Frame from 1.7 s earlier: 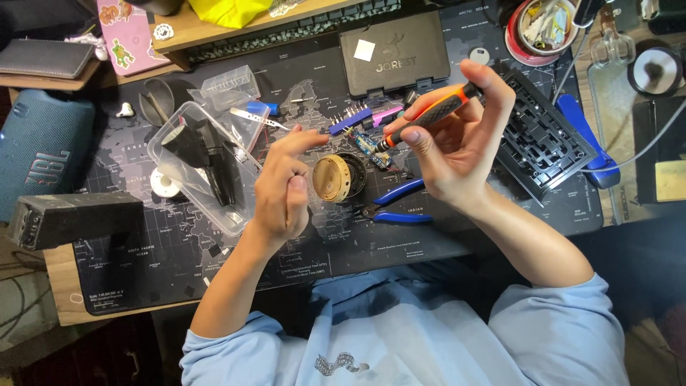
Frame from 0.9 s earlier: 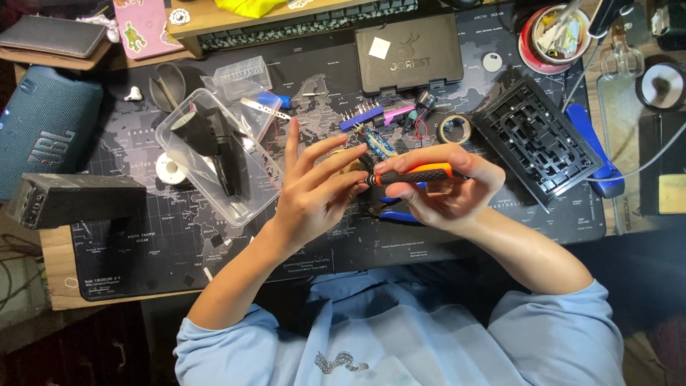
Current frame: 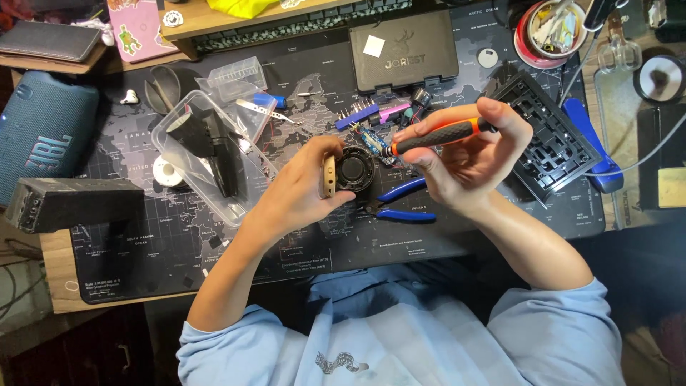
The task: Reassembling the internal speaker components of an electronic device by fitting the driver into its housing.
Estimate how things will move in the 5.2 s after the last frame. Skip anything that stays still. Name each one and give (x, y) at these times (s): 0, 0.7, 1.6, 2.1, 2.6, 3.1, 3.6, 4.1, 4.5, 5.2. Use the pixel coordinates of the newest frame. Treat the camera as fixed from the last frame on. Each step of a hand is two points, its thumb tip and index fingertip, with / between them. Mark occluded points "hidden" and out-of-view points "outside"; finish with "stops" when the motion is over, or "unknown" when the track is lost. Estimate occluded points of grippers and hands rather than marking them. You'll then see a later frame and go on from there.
orange and black screwdriver: (439, 135) (427, 132) (470, 99) (473, 94) (471, 101) (473, 114) (458, 177) (456, 95) (445, 107) (443, 115)
small round gold speaker housing with wired cap: (347, 172) (365, 176) (351, 172) (356, 176) (362, 190) (365, 195) (366, 189) (343, 159) (347, 151) (352, 163)
left hand: (347, 199)/(339, 154) (372, 204)/(346, 158) (354, 199)/(363, 148) (364, 218)/(358, 138) (367, 235)/(361, 172) (381, 220)/(388, 220) (380, 220)/(392, 216) (363, 165)/(376, 163) (352, 179)/(351, 131) (373, 191)/(348, 134)
right hand: (407, 157)/(490, 106) (396, 151)/(462, 100) (462, 101)/(527, 47) (464, 91)/(527, 40) (458, 107)/(527, 52) (458, 125)/(534, 73) (437, 189)/(522, 158) (441, 97)/(506, 74) (432, 115)/(484, 83) (425, 123)/(478, 88)

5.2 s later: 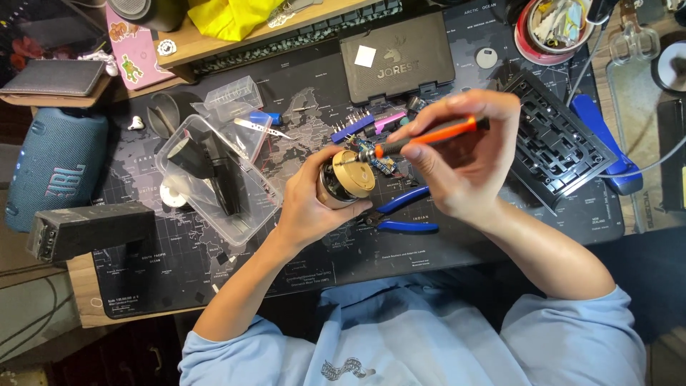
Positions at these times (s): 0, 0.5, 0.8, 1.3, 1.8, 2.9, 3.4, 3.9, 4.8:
orange and black screwdriver: (422, 138) (417, 191) (393, 193) (383, 183) (379, 177) (379, 178) (381, 180) (380, 183) (367, 182)
small round gold speaker housing with wired cap: (345, 179) (351, 197) (350, 195) (355, 200) (360, 202) (356, 206) (364, 209) (366, 215) (348, 188)
left hand: (369, 206)/(340, 151) (375, 224)/(346, 172) (376, 226)/(348, 166) (380, 237)/(354, 171) (384, 240)/(360, 177) (372, 224)/(370, 180) (374, 228)/(378, 181) (371, 236)/(375, 190) (370, 202)/(343, 164)
right hand: (406, 146)/(456, 109) (403, 213)/(469, 176) (389, 205)/(419, 192) (374, 191)/(390, 162) (366, 184)/(373, 151) (376, 188)/(373, 180) (373, 182)/(369, 159) (371, 188)/(365, 164) (373, 190)/(368, 160)

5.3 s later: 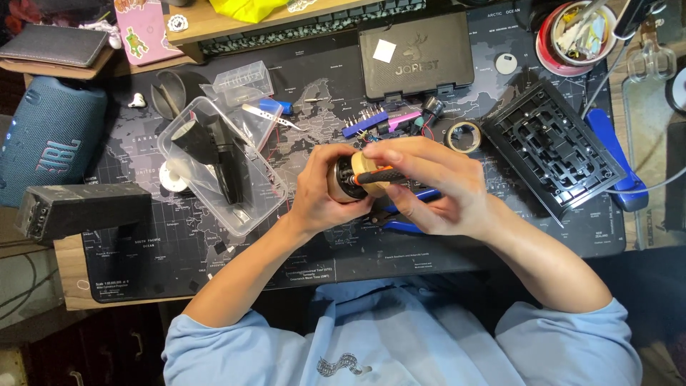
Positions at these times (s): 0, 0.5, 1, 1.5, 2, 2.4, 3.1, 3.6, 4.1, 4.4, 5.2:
left hand: (374, 190)/(350, 155) (377, 190)/(353, 154) (372, 192)/(350, 151) (373, 193)/(351, 151) (381, 197)/(361, 147) stops
right hand: (381, 185)/(377, 155) (382, 176)/(377, 145) (385, 172)/(381, 134) (379, 175)/(380, 134) (371, 177)/(374, 130) (376, 179)/(370, 144) (377, 175)/(375, 136) (381, 172)/(378, 131) (379, 171)/(378, 130) (378, 172)/(376, 129) (376, 172)/(379, 123)

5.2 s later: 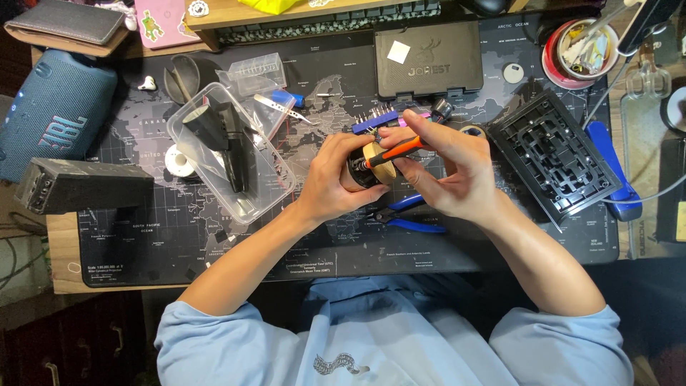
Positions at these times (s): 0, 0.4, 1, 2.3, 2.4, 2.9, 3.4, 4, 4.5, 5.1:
orange and black screwdriver: (392, 153) (390, 153) (390, 154) (384, 176) (384, 178) (387, 175) stops
small round gold speaker housing with wired cap: (368, 166) (368, 166) (368, 167) (366, 191) stops
left hand: (389, 186)/(372, 138) (389, 186)/(371, 138) (388, 187)/(371, 139) (376, 220)/(382, 171) (376, 220)/(382, 172) (376, 220)/(376, 176) (376, 221)/(386, 173) stops
right hand: (391, 161)/(401, 110) (392, 162)/(399, 111) (391, 161)/(399, 115) (387, 183)/(382, 158) (389, 183)/(385, 164) (384, 181)/(379, 157) (388, 182)/(389, 158) (385, 181)/(389, 146) (383, 183)/(387, 152) (383, 183)/(387, 156)

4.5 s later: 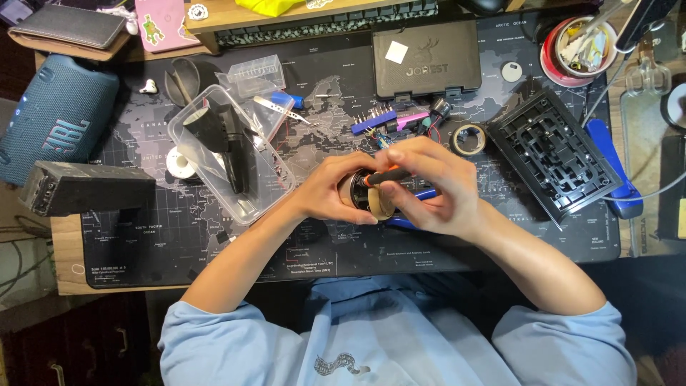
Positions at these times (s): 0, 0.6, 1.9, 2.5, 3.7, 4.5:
orange and black screwdriver: (388, 175) (390, 174) (391, 171) (389, 173) (393, 177) (458, 163)
left hand: (376, 221)/(384, 173) (375, 220)/(382, 174) (376, 222)/(384, 173) (376, 222)/(385, 171) (378, 221)/(384, 174) (378, 223)/(387, 159)
right hand: (381, 182)/(384, 151) (381, 182)/(385, 155) (384, 178)/(388, 145) (383, 179)/(387, 139) (373, 183)/(386, 158) (432, 166)/(504, 126)

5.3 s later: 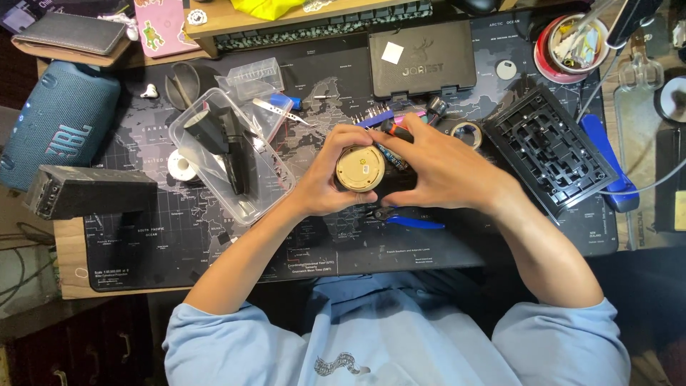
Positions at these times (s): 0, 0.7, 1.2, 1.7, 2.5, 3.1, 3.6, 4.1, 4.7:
orange and black screwdriver: (397, 131) (397, 128) (416, 129) (423, 141) (424, 143) (417, 137) (414, 138) (403, 133) (390, 141)
small round gold speaker housing with wired cap: (360, 168) (365, 170) (372, 176) (373, 179) (371, 180) (371, 181) (370, 181) (364, 181) (370, 181)
left hand: (378, 197)/(370, 143) (366, 190)/(360, 140) (375, 215)/(363, 210) (377, 218)/(358, 232) (376, 219)/(354, 238) (374, 222)/(347, 235) (378, 221)/(354, 239) (364, 221)/(355, 206) (322, 172)/(312, 139)
right hand: (387, 203)/(373, 134) (382, 190)/(373, 141) (379, 185)/(379, 139) (378, 177)/(379, 146) (377, 174)/(376, 150) (380, 180)/(377, 146) (378, 180)/(373, 145) (370, 191)/(366, 142) (380, 197)/(358, 154)

